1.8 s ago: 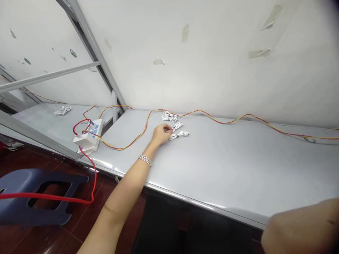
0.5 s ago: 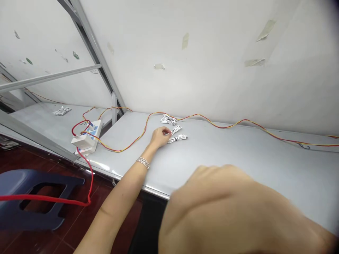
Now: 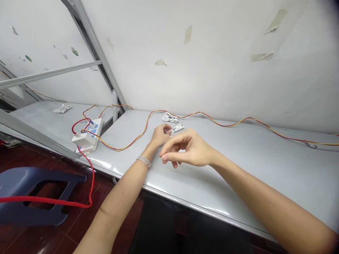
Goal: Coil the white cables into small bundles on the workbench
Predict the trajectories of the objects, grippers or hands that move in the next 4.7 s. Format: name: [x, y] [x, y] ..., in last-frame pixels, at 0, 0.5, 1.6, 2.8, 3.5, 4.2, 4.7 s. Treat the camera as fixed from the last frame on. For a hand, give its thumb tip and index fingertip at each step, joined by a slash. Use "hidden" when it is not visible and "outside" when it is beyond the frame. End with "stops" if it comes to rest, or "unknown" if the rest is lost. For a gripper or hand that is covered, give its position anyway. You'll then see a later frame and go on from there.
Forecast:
white coiled cable: hidden hidden [178, 136] [185, 131] stops
right hand: [161, 161]/[162, 159] [164, 153]/[164, 152] [182, 137]/[180, 129] [183, 132]/[186, 132] [182, 133]/[185, 133] [186, 128]/[188, 133] [185, 129]/[187, 133]

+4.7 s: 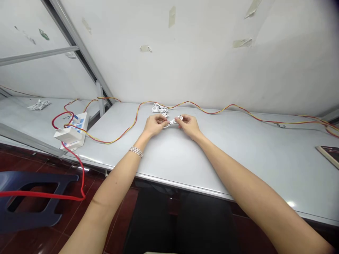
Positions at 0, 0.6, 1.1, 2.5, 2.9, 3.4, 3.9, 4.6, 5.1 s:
white coiled cable: [173, 122] [172, 125] [169, 120] [172, 119] [171, 122] [171, 118] [185, 112] [179, 120] [176, 127]
black twist tie: hidden hidden hidden hidden hidden hidden hidden [160, 119] [169, 118]
left hand: [170, 123]/[167, 122] [171, 122]/[169, 123] [169, 118]/[167, 118] [167, 120]/[167, 120] [171, 119]/[168, 120] [168, 119]/[166, 121] [161, 118]/[161, 118] [159, 122]/[159, 119] [170, 120]/[169, 115]
right hand: [174, 117]/[177, 122] [176, 115]/[177, 116] [166, 130]/[172, 131] [173, 121]/[170, 120] [168, 129]/[167, 123] [172, 121]/[172, 123] [184, 114]/[185, 116] [173, 124]/[179, 118] [171, 120]/[171, 120]

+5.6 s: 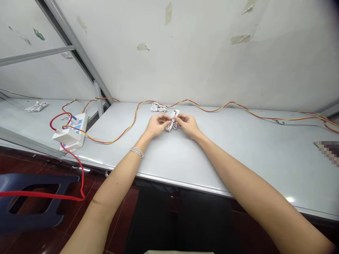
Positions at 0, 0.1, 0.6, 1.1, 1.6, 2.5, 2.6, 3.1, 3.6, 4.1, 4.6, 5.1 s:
left hand: [173, 123]/[170, 121] [172, 122]/[170, 120] [171, 122]/[171, 121] [169, 121]/[169, 120] [173, 120]/[166, 129] [172, 126]/[169, 126] stops

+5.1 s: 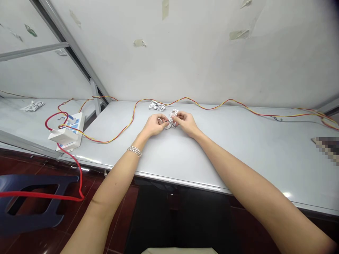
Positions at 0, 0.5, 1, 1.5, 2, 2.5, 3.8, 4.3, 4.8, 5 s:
right hand: [170, 116]/[174, 119] [170, 116]/[175, 120] [170, 115]/[175, 119] [170, 115]/[175, 120] [170, 115]/[176, 120] [170, 114]/[179, 117] [167, 122]/[166, 121] [169, 118]/[168, 124] [174, 120]/[165, 116] [169, 123]/[165, 116]

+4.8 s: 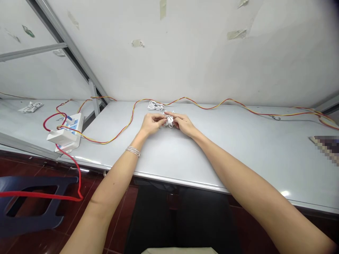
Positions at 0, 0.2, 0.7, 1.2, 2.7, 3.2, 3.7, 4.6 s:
white coiled cable: [169, 120] [168, 118] [169, 114] stops
left hand: [168, 120]/[168, 121] [168, 118]/[168, 118] [164, 116]/[163, 115] [159, 111]/[158, 112] [159, 113]/[158, 113] unknown
right hand: [173, 120]/[164, 116] [167, 122]/[163, 116] [169, 117]/[171, 123] stops

